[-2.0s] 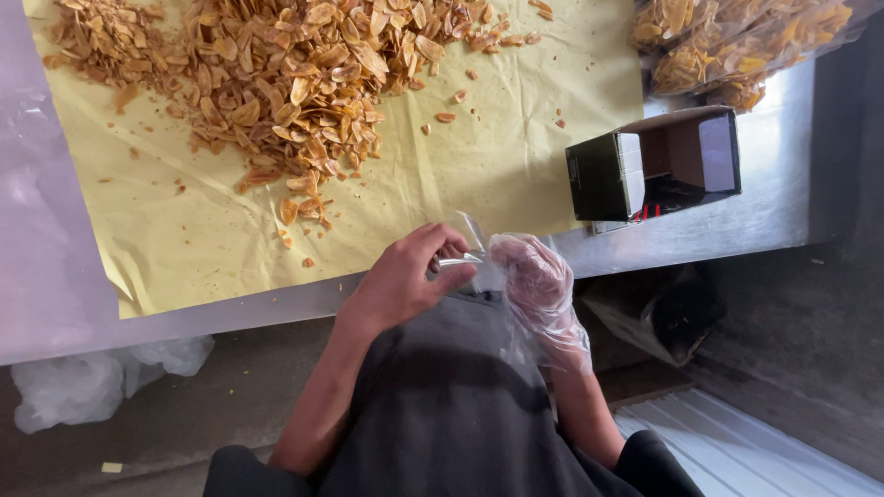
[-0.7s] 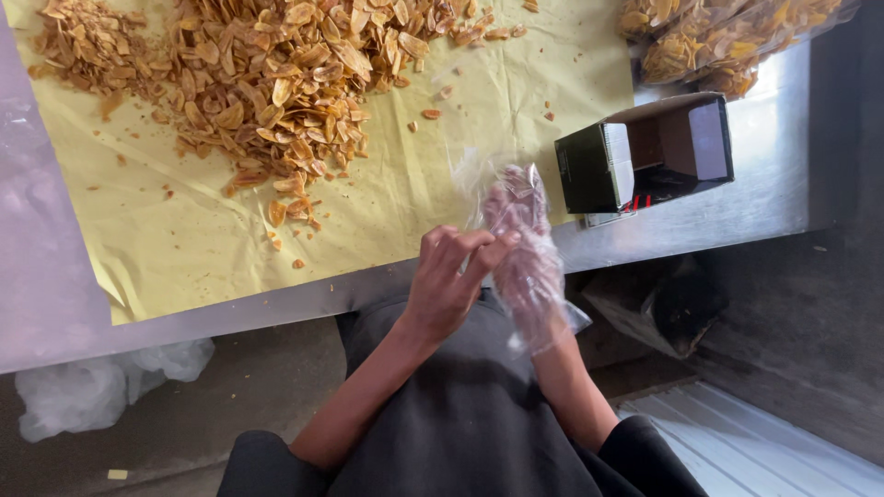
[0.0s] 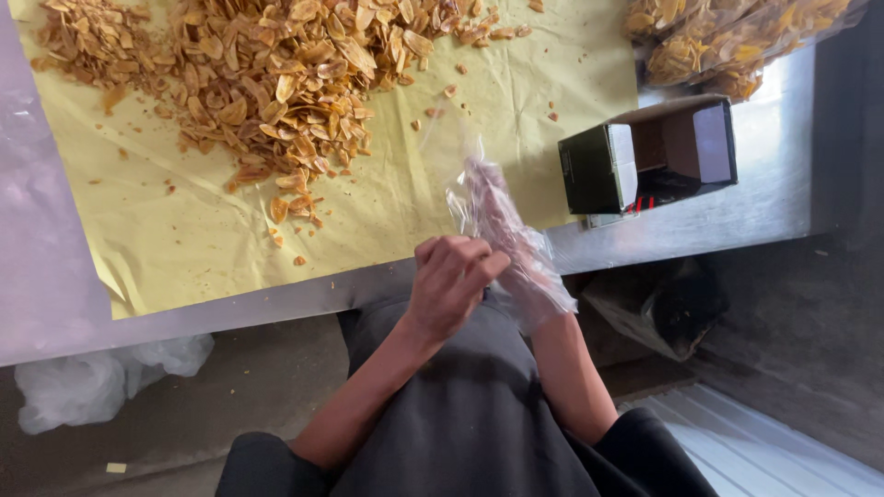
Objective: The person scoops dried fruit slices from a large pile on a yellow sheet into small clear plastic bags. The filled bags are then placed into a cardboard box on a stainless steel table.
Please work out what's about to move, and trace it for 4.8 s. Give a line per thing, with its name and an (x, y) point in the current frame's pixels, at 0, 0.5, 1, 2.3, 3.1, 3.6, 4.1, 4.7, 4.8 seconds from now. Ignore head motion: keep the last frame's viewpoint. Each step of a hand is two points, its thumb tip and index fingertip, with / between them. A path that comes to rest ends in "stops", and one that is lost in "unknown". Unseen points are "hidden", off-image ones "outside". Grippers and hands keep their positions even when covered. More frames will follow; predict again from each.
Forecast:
clear plastic bag for fruit slices: (459, 177) (527, 212) (416, 207) (376, 131) (383, 138) (374, 126) (368, 107) stops
handful of dried fruit slices: hidden hidden hidden (434, 15) (387, 94) (373, 117) hidden hidden hidden
handful of dried fruit slices: hidden hidden hidden hidden hidden hidden (407, 48) (415, 60) (402, 66)
left hand: (497, 269)/(509, 262) (506, 276)/(526, 273) (400, 241)/(414, 218) (374, 164)/(364, 119) (396, 138)/(370, 99) (393, 151)/(358, 101) (395, 147)/(352, 99) (365, 142)/(356, 91) (366, 144)/(359, 93)
right hand: (497, 201)/(502, 159) (519, 172)/(536, 138) (448, 215)/(437, 204) (425, 28)/(434, 4) (379, 123)/(390, 77) (396, 100)/(388, 87) (398, 42)/(419, 31) (414, 49)/(424, 42) (403, 70)/(412, 45)

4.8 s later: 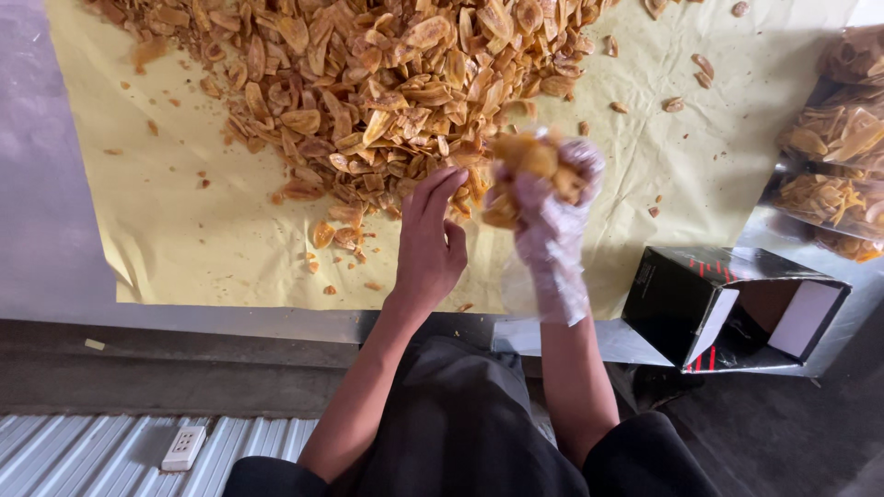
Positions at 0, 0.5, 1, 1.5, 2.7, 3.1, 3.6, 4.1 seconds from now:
clear plastic bag for fruit slices: (466, 186) (472, 215) (471, 201) (467, 201) (560, 349) (557, 331) (561, 335) (773, 419)
handful of dried fruit slices: (528, 174) (475, 215) hidden hidden hidden hidden hidden hidden
left hand: (444, 229)/(459, 176) (466, 231)/(461, 180) (448, 234)/(459, 185) (445, 233)/(455, 183) (530, 362)/(564, 332) (540, 342)/(566, 328) (556, 344)/(562, 335) (752, 440)/(784, 445)
right hand: (530, 188)/(549, 146) (460, 236)/(485, 194) (519, 144)/(526, 144) (514, 143)/(527, 133) (589, 366)/(600, 375) (574, 337)/(579, 340) (579, 352)/(595, 352) (817, 474)/(796, 463)

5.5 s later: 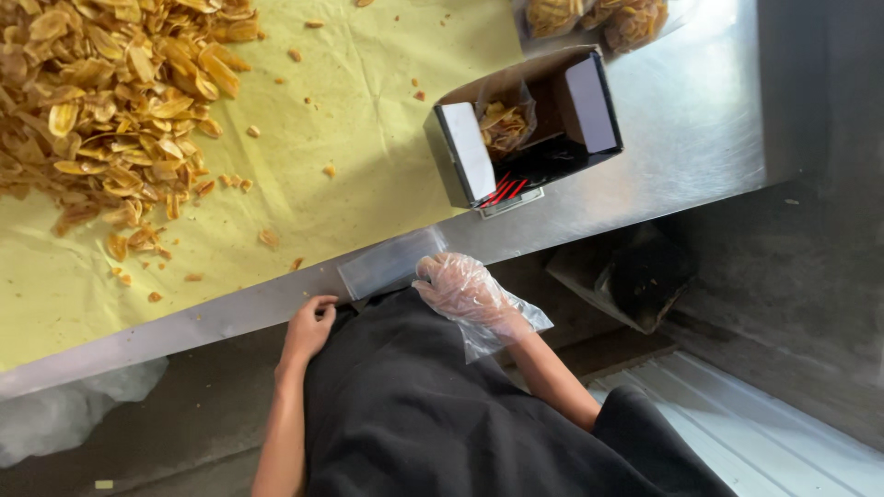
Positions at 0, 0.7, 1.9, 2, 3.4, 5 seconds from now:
small bunch of dried fruit slices: hidden hidden (294, 128) (321, 122) hidden hidden
left hand: (332, 308)/(333, 299) (286, 393)/(295, 387) (286, 362)/(292, 355) (288, 358)/(294, 351) (335, 340)/(337, 338) (309, 352)/(314, 351)
right hand: (417, 283)/(425, 272) (349, 159)/(373, 142) (281, 114)/(290, 109) (313, 109)/(319, 101) (564, 70)/(561, 62) (513, 136)/(510, 134)

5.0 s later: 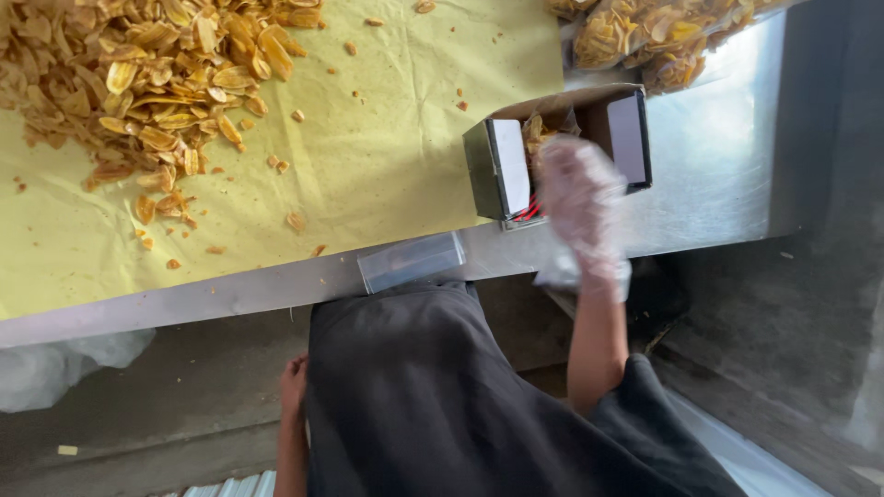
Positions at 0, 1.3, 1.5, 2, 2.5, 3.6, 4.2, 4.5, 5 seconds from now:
left hand: (308, 348)/(312, 347) (311, 329)/(322, 335) (312, 325)/(323, 325) (311, 340)/(315, 336) (267, 339)/(276, 334) (263, 313)/(271, 315) (247, 320)/(255, 320) (245, 325)/(259, 322) (228, 331)/(239, 326)
right hand: (546, 163)/(544, 161) (664, 163)/(659, 156) (578, 175)/(573, 167) (331, 150)/(332, 142) (245, 82)/(240, 61) (402, 223)/(398, 222) (257, 245)/(258, 233) (293, 153)/(290, 145) (310, 71)/(324, 74)

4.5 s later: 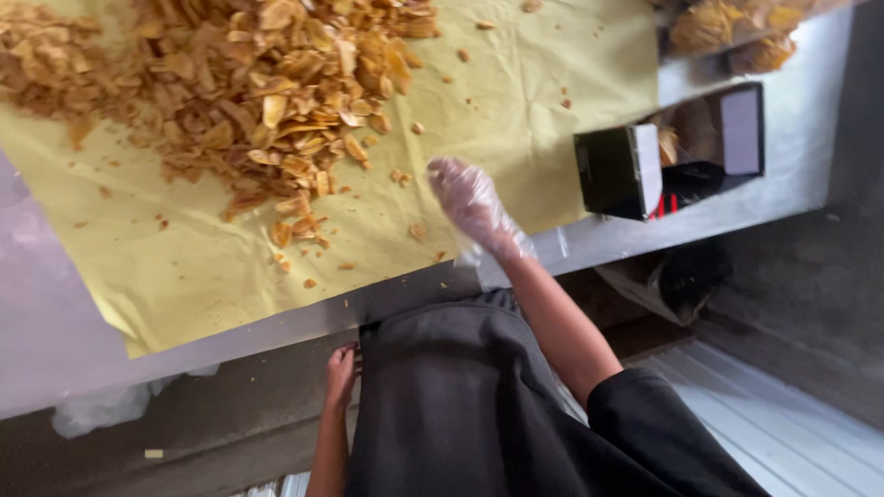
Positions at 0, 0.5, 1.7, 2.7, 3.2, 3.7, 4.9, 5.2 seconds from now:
clear plastic bag for fruit slices: (677, 141) (677, 141) (677, 141) (677, 141) (677, 141) (724, 139) outside (739, 2)
long dried fruit slice: hidden hidden (751, 135) (742, 158) (742, 158) hidden hidden hidden
left hand: (352, 341)/(359, 336) (338, 348)/(343, 342) (425, 360)/(423, 354) (443, 355)/(435, 350) (449, 355)/(448, 349) (440, 355)/(429, 348) (414, 298)/(408, 294) (487, 265)/(476, 250)
right hand: (438, 178)/(430, 168) (408, 81)/(418, 82) (749, 159)/(767, 161) (826, 172)/(840, 167) (766, 158)/(781, 144) (757, 118)/(752, 124) (741, 21)/(760, 5) (771, 104)/(783, 92)

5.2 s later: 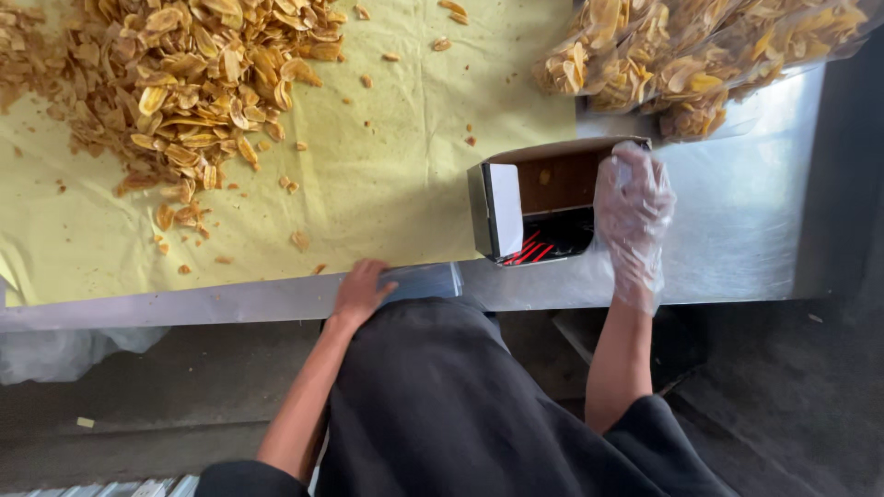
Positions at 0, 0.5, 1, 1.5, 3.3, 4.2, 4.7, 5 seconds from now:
empty clear plastic bag: hidden (429, 288) (425, 268) (424, 307) (433, 297) (454, 313) (451, 288) (460, 281)
left hand: (389, 285)/(382, 269) (403, 295)/(401, 288) (426, 282)/(413, 256) (402, 289)/(398, 281) (401, 282)/(397, 272) (419, 293)/(426, 275) (435, 294)/(431, 298) (444, 303)/(438, 301)
right hand: (608, 164)/(615, 154) (504, 299)/(500, 293) (441, 293)/(435, 285) (559, 215)/(558, 209) (524, 183)/(517, 160) (437, 290)/(443, 293) (436, 300)/(462, 257) (461, 287)/(448, 276)

